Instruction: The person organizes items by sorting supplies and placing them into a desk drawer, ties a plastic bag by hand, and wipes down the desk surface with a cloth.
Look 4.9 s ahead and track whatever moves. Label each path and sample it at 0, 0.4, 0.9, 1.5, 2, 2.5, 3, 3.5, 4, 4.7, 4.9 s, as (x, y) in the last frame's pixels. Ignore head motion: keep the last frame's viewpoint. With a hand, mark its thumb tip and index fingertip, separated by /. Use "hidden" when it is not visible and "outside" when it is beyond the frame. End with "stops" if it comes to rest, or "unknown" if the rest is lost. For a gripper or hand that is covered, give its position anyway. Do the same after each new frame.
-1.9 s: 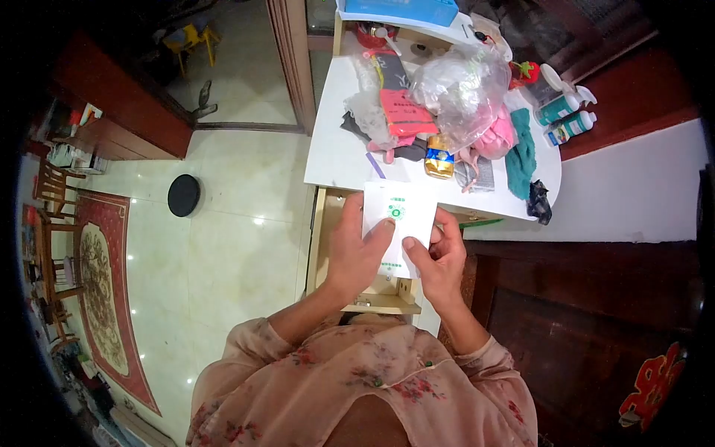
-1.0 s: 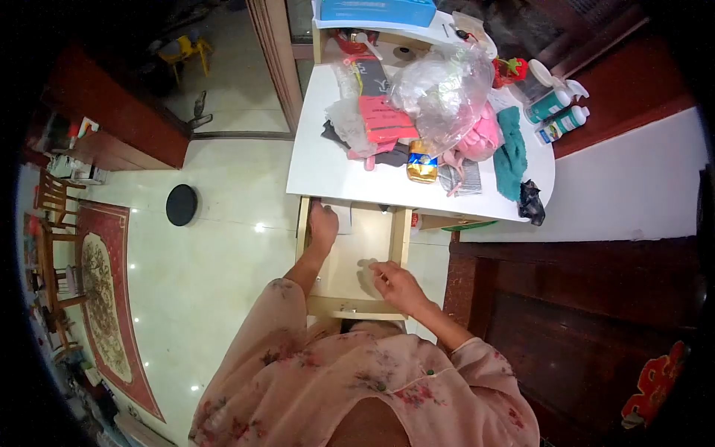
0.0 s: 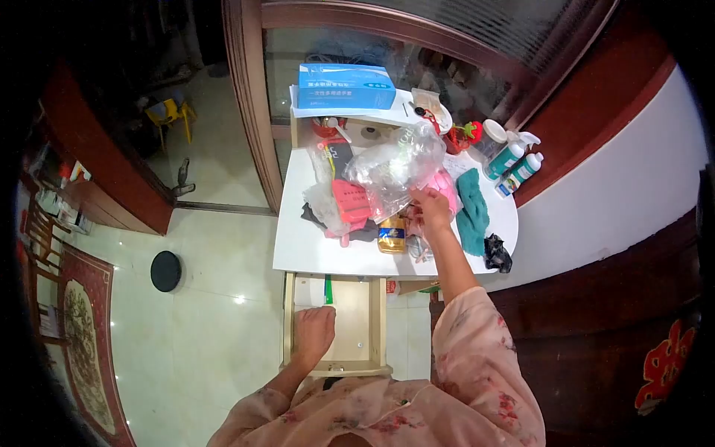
large clear plastic bag: (397, 168) (372, 176) (264, 295) (293, 341) (283, 375) (325, 365) (283, 343) (302, 346) (312, 341) (298, 324) (256, 316)
red and grey insole package: (347, 186) (347, 186) (347, 188) (351, 232) (333, 335) (337, 319) (343, 333) (345, 326) stops
small translucent plastic bag: (324, 206) (324, 206) (324, 206) (324, 206) (324, 206) (324, 206) (324, 206) (336, 191) (352, 297) (355, 253) (359, 314)
pink glove: (344, 232) (344, 232) (344, 232) (344, 232) (344, 232) (344, 232) (344, 232) (344, 232) (344, 232) (348, 215) (324, 300)
left hand: (332, 314)/(332, 313) (324, 290)/(295, 265) (259, 313)/(249, 299) (278, 335)/(266, 293) (287, 363)/(307, 355) (332, 347)/(337, 345) (270, 319)/(279, 316) (280, 325)/(287, 323) (299, 323)/(305, 310) (285, 331)/(281, 316) (233, 315)/(231, 309)
right hand: (413, 186)/(419, 190) (383, 218)/(385, 200) (376, 219)/(365, 197) (431, 203)/(422, 201) (366, 310)/(364, 306) (347, 327)/(337, 305) (345, 310)/(337, 293) (356, 194)/(359, 186) (378, 288)/(366, 274) (358, 219)/(359, 215) (348, 296)/(347, 287)

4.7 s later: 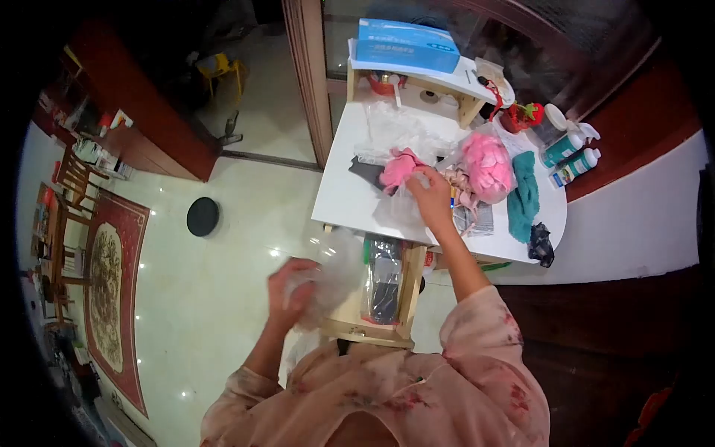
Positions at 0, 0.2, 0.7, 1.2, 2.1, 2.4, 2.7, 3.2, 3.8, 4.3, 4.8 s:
large clear plastic bag: (327, 279) (285, 265) (326, 221) (318, 174) (374, 151) stops
small translucent plastic bag: (400, 212) (393, 277) (413, 204) (387, 137) (431, 287) (407, 320) (415, 290) (548, 203) (525, 193) stops
pink glove: (400, 169) (360, 255) (345, 296) (345, 296) hidden hidden hidden hidden hidden hidden hidden
bundle of thin whitish plastic: (399, 130) (399, 130) (402, 129) (422, 107) (372, 264) (347, 257) (347, 268) (355, 260) stops
dark grey glove: (371, 173) (371, 173) (371, 173) (371, 173) (371, 173) (371, 173) (371, 173) (371, 173) (435, 217) (377, 288) (381, 291)
gold pouch with blue label: (451, 199) (451, 199) (451, 199) (451, 199) (451, 199) (451, 199) (451, 199) (451, 199) (439, 208) (426, 212) (421, 182)
left hand: (312, 284)/(311, 267) (260, 260)/(259, 253) (306, 229)/(302, 212) (321, 211)/(317, 192) (356, 270)/(354, 249) (369, 297)/(383, 264) (354, 306)/(361, 270) (401, 239)/(405, 230) (408, 200)/(405, 197) (378, 313)/(380, 302) (378, 310)/(378, 302)
right hand: (409, 178)/(410, 175) (386, 257)/(386, 248) (409, 168)/(411, 151) (448, 115)/(443, 109) (428, 270)/(421, 265) (391, 299)/(395, 304) (420, 262)/(417, 267) (565, 199)/(573, 191) (458, 223)/(464, 214) (435, 224)/(444, 215) (465, 194)/(469, 179)

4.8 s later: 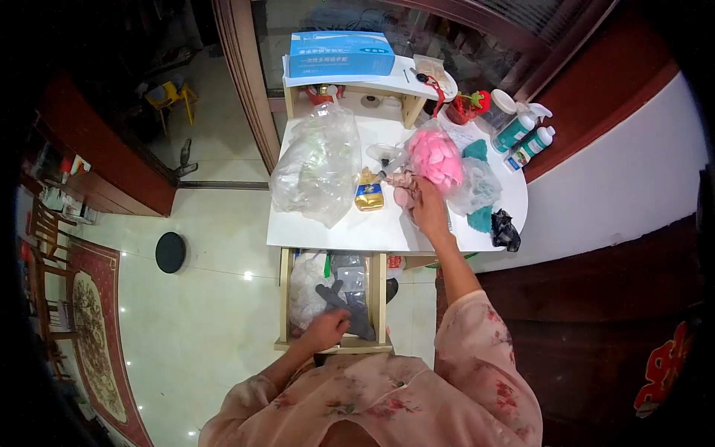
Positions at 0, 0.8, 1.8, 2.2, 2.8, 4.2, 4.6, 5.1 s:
dark grey glove: (344, 306) (352, 320) stops
small rolled pink bundle: (402, 180) (339, 273) hidden hidden hidden hidden hidden hidden
pale pink cloth mask: (406, 199) (406, 199) (370, 233) (405, 211) (404, 209) (404, 209) (407, 201) (337, 302)
clear bag of bright pink items: (435, 160) (435, 160) (435, 160) (437, 151) (361, 274) (319, 263) stops
left hand: (348, 324)/(347, 315) (348, 286)/(346, 276) (352, 250)/(351, 235) (379, 231)/(375, 213) (329, 274)/(320, 233) (330, 281)/(333, 257) (322, 286)/(319, 267) (342, 314)/(342, 305)
right hand: (415, 195)/(417, 179) (359, 297)/(361, 274) (378, 252)/(376, 241) (450, 166)/(461, 151) (398, 271)/(392, 259) (365, 262)/(362, 245) (425, 210)/(428, 200) (424, 224)/(426, 218)

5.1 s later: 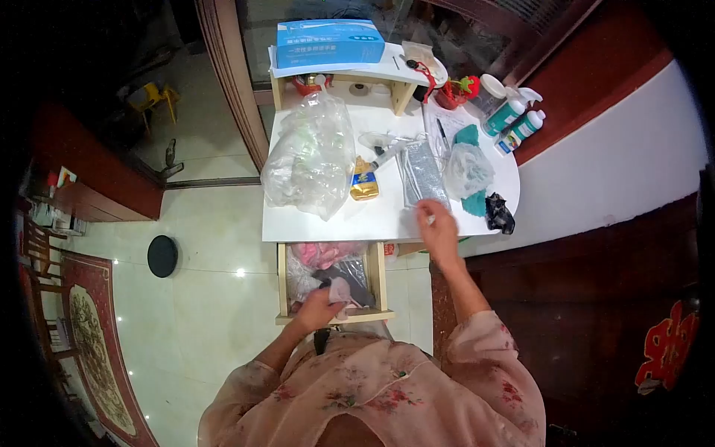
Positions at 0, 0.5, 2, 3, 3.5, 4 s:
pale pink cloth mask: (338, 294) (360, 287) hidden hidden hidden hidden
silver foil bubble pouch: (421, 173) (434, 169) (347, 285) (352, 267) stops
clear plastic syringe: (387, 155) (387, 155) (387, 155) (373, 268) hidden hidden
left hand: (344, 306)/(343, 297) (355, 286)/(353, 265) (330, 298)/(325, 298) (367, 279)/(359, 276) (369, 246)/(363, 249) (348, 259)/(343, 250)
right hand: (421, 211)/(422, 205) (445, 189)/(452, 183) (365, 260)/(360, 251) (385, 269)/(383, 264) (388, 222)/(386, 219) (389, 148)/(389, 144)

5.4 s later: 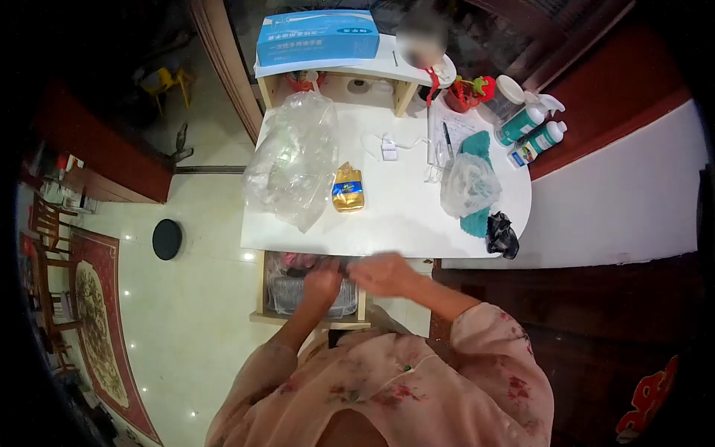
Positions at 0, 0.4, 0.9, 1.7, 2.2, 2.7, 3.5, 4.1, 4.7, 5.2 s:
large clear plastic bag: (294, 159) (294, 159) (294, 159) (264, 119) (335, 154) (335, 154) (293, 182) (308, 258) (279, 370) (171, 316)
gold pouch with blue label: (347, 189) (347, 189) (347, 189) (348, 198) (278, 237) (244, 198) (260, 164) (273, 140) stops
small white item with cord: (389, 149) (389, 146) (426, 163) (416, 172) stops
left hand: (341, 270)/(336, 263) (349, 277)/(345, 277) (327, 237)/(317, 222) (269, 193)/(250, 161) (277, 235)/(274, 230) (235, 208)/(238, 205) (265, 195)/(268, 174) (275, 253)/(275, 236) (251, 348)/(237, 316) (168, 331)/(151, 311)
right hand: (358, 273)/(354, 265) (391, 150)/(400, 145) (419, 169)/(422, 157) (352, 199)/(358, 190) (339, 239)/(337, 231) (331, 275)/(322, 261) (316, 232)/(324, 172) (355, 231)/(356, 217) (271, 367)/(272, 321) (309, 291)/(307, 267)

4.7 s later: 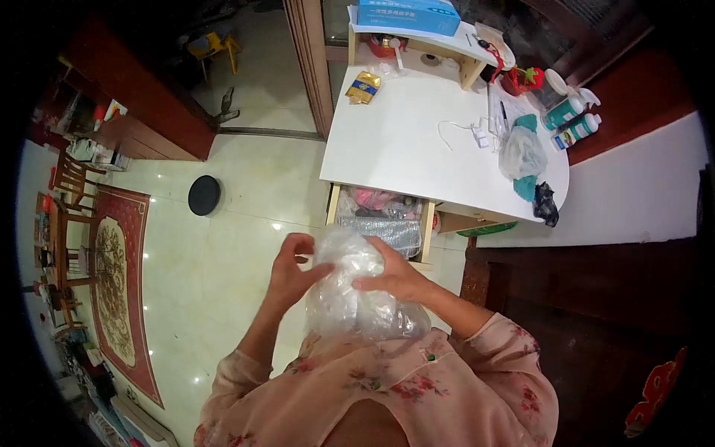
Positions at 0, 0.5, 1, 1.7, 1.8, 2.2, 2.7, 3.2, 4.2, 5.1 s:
large clear plastic bag: (360, 291) (246, 227) (343, 211) (377, 206) (373, 203) (361, 212) (377, 201) (366, 204) (370, 194) (370, 194)
silver foil bubble pouch: (383, 235) (370, 233) (438, 202) (385, 246) (386, 242) (418, 228) (399, 232) (400, 237) (387, 224) (383, 220)
small clear wrapper: (384, 69) (384, 69) (384, 69) (384, 69) (384, 69) (384, 69) (384, 69) (384, 69) (411, 79) hidden
left hand: (331, 267)/(317, 236) (242, 240)/(222, 220) (323, 236)/(311, 214) (359, 208)/(374, 206) (362, 218)/(365, 209) (353, 222)/(347, 201) (376, 236)/(368, 210) (405, 234)/(402, 203) (406, 223)/(401, 202) (362, 244)/(368, 228)
right hand: (354, 285)/(356, 241) (379, 229)/(379, 207) (448, 214)/(445, 204) (401, 229)/(400, 217) (402, 223)/(402, 215) (446, 218)/(441, 213) (424, 218)/(422, 214) (404, 212)/(405, 202) (427, 87)/(425, 88) (395, 257)/(389, 230)

